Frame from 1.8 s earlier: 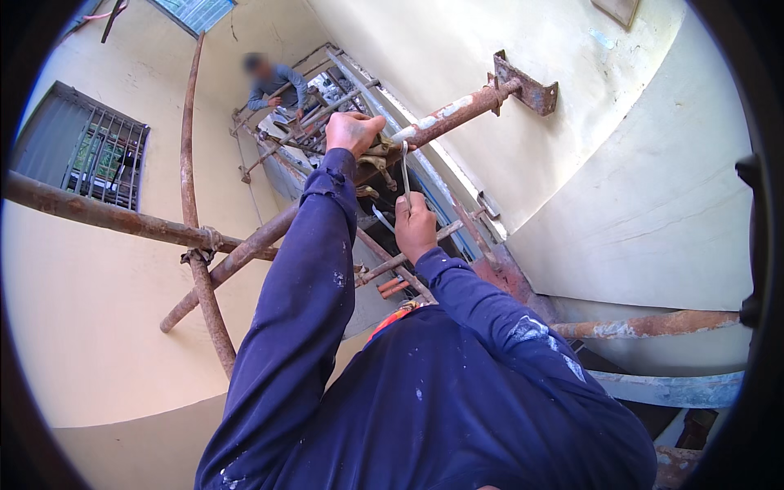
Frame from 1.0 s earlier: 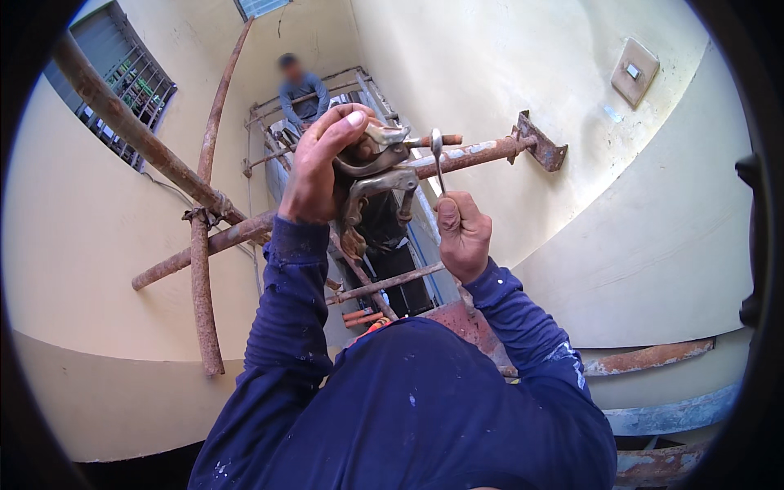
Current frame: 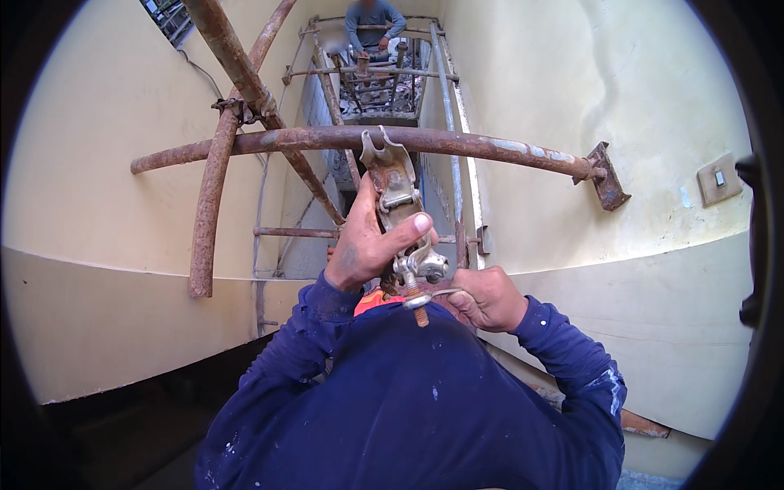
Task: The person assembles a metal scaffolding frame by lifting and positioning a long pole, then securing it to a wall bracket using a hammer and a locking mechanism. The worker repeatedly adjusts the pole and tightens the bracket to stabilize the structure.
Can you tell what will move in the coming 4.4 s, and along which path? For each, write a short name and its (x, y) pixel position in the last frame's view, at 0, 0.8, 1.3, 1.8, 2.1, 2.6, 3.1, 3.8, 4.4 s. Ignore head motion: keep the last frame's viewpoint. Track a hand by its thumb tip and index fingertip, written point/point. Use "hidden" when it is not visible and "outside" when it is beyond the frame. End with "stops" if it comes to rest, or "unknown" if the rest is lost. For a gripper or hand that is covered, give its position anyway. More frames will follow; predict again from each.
metal scaffolding swivel clamp: (399, 208) (422, 199) (432, 244) (394, 261) (380, 253) (311, 221) (277, 266) (282, 225) (258, 233)
steel combination wrench: (448, 293) (501, 227) (501, 214) (450, 192) (414, 207) (360, 197) (361, 233) (339, 206) (321, 223)
left hand: (420, 212)/(410, 176) (432, 191)/(418, 174) (460, 244)/(454, 234) (425, 275)/(400, 225) (399, 245)/(374, 242) (279, 196)/(297, 203) (242, 223)/(258, 257) (220, 214)/(248, 229) (200, 209)/(233, 222)
right hand: (446, 298)/(446, 291) (514, 222)/(549, 216) (517, 210)/(543, 193) (481, 177)/(499, 169) (437, 188)/(448, 190) (370, 208)/(388, 214) (321, 216)/(345, 218) (364, 213)/(377, 215) (346, 243)/(344, 253)

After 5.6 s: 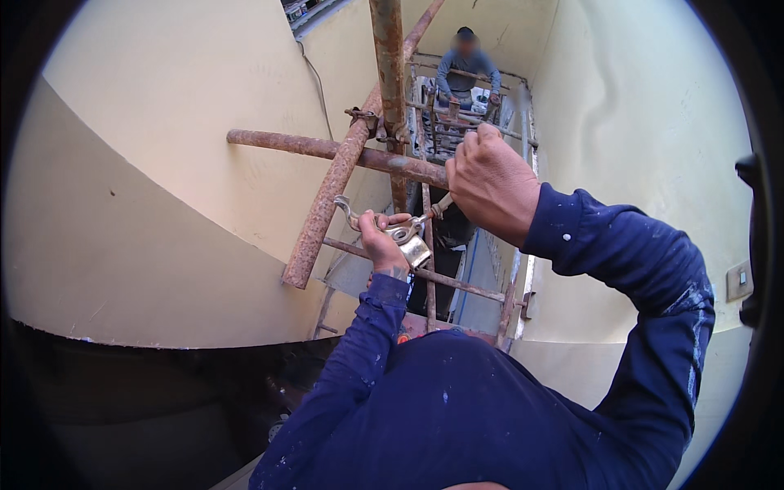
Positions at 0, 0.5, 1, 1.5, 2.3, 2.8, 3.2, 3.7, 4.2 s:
metal scaffolding swivel clamp: (403, 239) (413, 222) (399, 272) (440, 257) (442, 278) (442, 261) (446, 268) (442, 257) (442, 269)
steel combination wrench: (445, 203) (455, 252) (465, 266) (463, 241) (509, 257) (531, 242) (543, 276) (505, 241) (516, 249)
left hand: (367, 210)/(381, 224) (383, 192)/(395, 206) (391, 227)/(392, 249) (416, 222)/(421, 235) (438, 234)/(436, 256) (427, 211)/(432, 240) (435, 215)/(435, 245) (416, 202)/(426, 233) (413, 221)/(423, 248)
right hand: (474, 183)/(484, 180) (458, 276)/(457, 283) (458, 238)/(484, 236) (484, 218)/(503, 212) (493, 215)/(511, 231) (540, 199)/(567, 202) (543, 242)/(550, 244) (494, 255)/(474, 285) (490, 260)/(471, 280)

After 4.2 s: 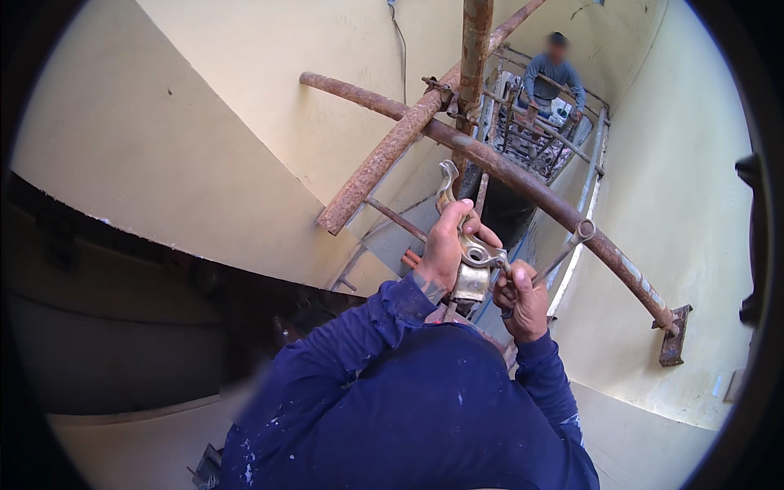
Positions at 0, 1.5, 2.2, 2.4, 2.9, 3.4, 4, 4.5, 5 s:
metal scaffolding swivel clamp: (475, 257) (470, 253) (461, 269) (459, 268) (456, 279) (419, 265) (430, 219) (447, 196) (525, 136)
steel combination wrench: (554, 262) (518, 258) (528, 256) (510, 249) (509, 252) (484, 231) (506, 211) (524, 205) (587, 107)
left hand: (461, 199)/(463, 230) (446, 211)/(474, 235) (435, 229)/(463, 251) (429, 230)/(460, 251) (424, 239)/(434, 263) (389, 218)/(401, 241) (408, 167)/(418, 194) (424, 152)/(436, 174) (501, 102)/(511, 113)
right hand: (525, 264)/(500, 278) (516, 243)/(503, 277) (513, 250)/(503, 276) (503, 252)/(510, 292) (502, 252)/(504, 291) (473, 243)/(466, 277) (490, 213)/(479, 247) (494, 197)/(492, 213) (570, 100)/(560, 121)

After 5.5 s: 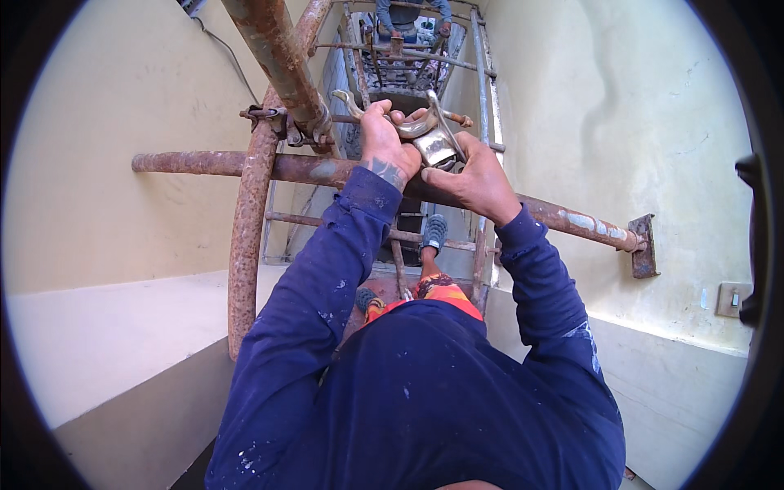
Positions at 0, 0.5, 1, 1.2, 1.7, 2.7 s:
metal scaffolding swivel clamp: (425, 132) (411, 123) (421, 112) (426, 109) (420, 117) (397, 137)
steel combination wrench: (446, 127) (423, 114) (451, 108) (456, 106) (455, 122) (400, 163)
left hand: (385, 102)/(395, 113) (384, 98)/(393, 106) (389, 84)/(397, 90) (393, 82)/(398, 90) (388, 89)/(391, 92) (389, 113)/(386, 122)
right hand: (427, 169)/(440, 150) (422, 141)/(442, 131) (446, 140)/(450, 114) (458, 128)/(456, 100) (443, 142)/(457, 137) (414, 177)/(433, 180)

